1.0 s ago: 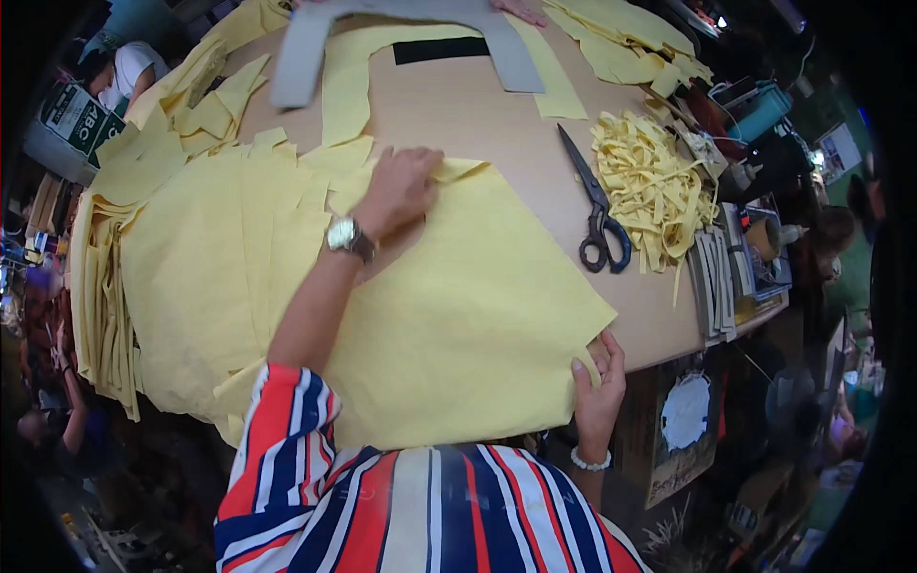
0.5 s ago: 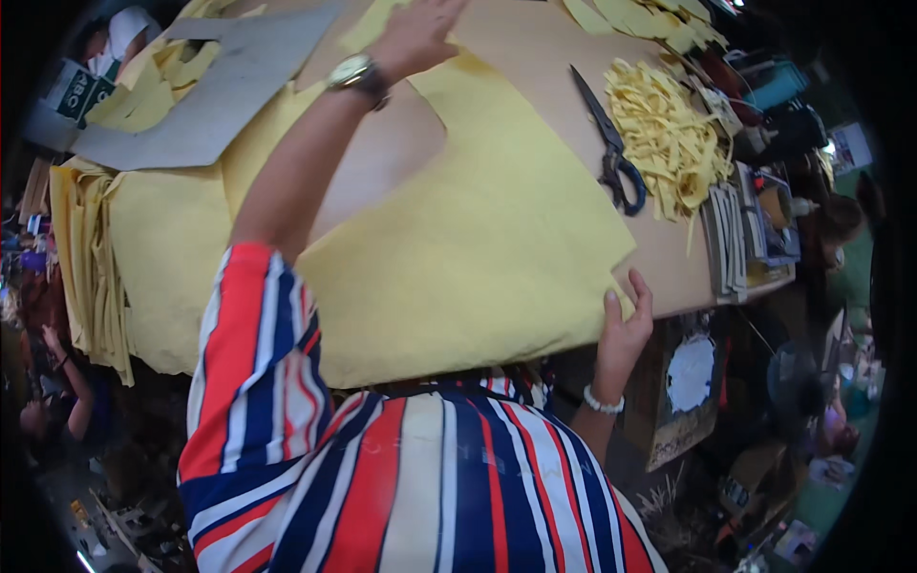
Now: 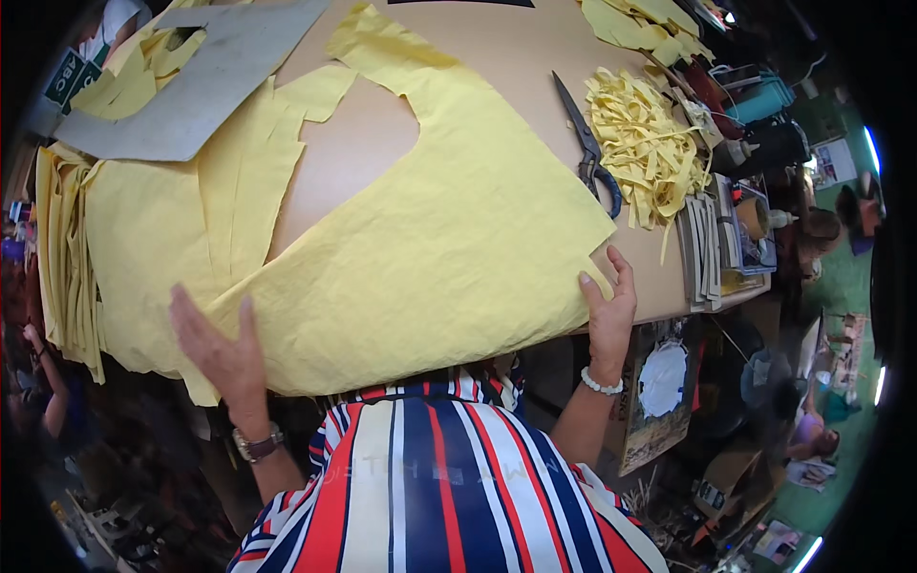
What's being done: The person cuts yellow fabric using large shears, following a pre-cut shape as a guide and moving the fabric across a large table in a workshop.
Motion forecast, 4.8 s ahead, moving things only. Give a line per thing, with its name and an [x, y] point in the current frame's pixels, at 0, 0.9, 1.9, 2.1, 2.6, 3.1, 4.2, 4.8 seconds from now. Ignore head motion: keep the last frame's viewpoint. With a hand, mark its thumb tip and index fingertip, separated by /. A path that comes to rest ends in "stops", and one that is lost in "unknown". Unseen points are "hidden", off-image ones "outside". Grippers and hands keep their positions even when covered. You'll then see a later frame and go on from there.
large L-shaped yellow fabric piece: [437, 258] [406, 269] [364, 236] [333, 231] [341, 231] [355, 241] [371, 253] [386, 245]
large black shears: [590, 155] [590, 155] [590, 155] [590, 155] [590, 155] [591, 155] [578, 384] [564, 375]
left hand: [241, 298]/[182, 282] [225, 333]/[205, 332] [257, 142]/[260, 101] [457, 269]/[452, 205] [479, 274]/[476, 207] [475, 343]/[482, 288] [527, 304]/[544, 282] [529, 317]/[549, 293]
right hand: [586, 276]/[608, 251] [455, 115]/[467, 89] [501, 123]/[501, 100] [458, 158]/[456, 129] [450, 35]/[460, 21] [592, 193]/[599, 174] [565, 429]/[577, 435] [544, 430]/[563, 430]

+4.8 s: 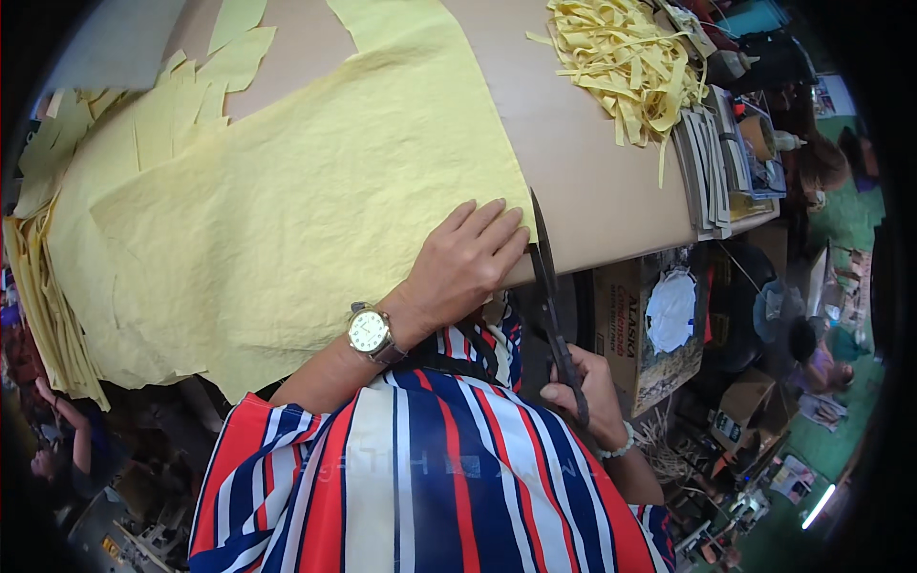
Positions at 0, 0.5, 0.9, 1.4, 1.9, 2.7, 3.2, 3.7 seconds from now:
large L-shaped yellow fabric piece: [322, 208] [322, 214] [326, 213] [327, 215] [325, 216] [324, 219] [325, 223] [326, 227]
large black shears: [553, 322] [553, 321] [554, 327] [557, 319] [554, 322] [552, 308] [553, 302] [553, 299]
left hand: [502, 260]/[522, 230] [502, 264]/[521, 235] [506, 267]/[522, 241] [511, 279]/[525, 254] [512, 282]/[523, 262] [510, 299]/[523, 278] [512, 312]/[524, 293] [511, 320]/[525, 300]
right hand: [535, 390]/[559, 385] [536, 387]/[561, 390] [541, 394]/[563, 399] [542, 382]/[563, 386] [541, 386]/[560, 394] [538, 374]/[556, 382] [533, 363]/[549, 371] [532, 358]/[543, 365]

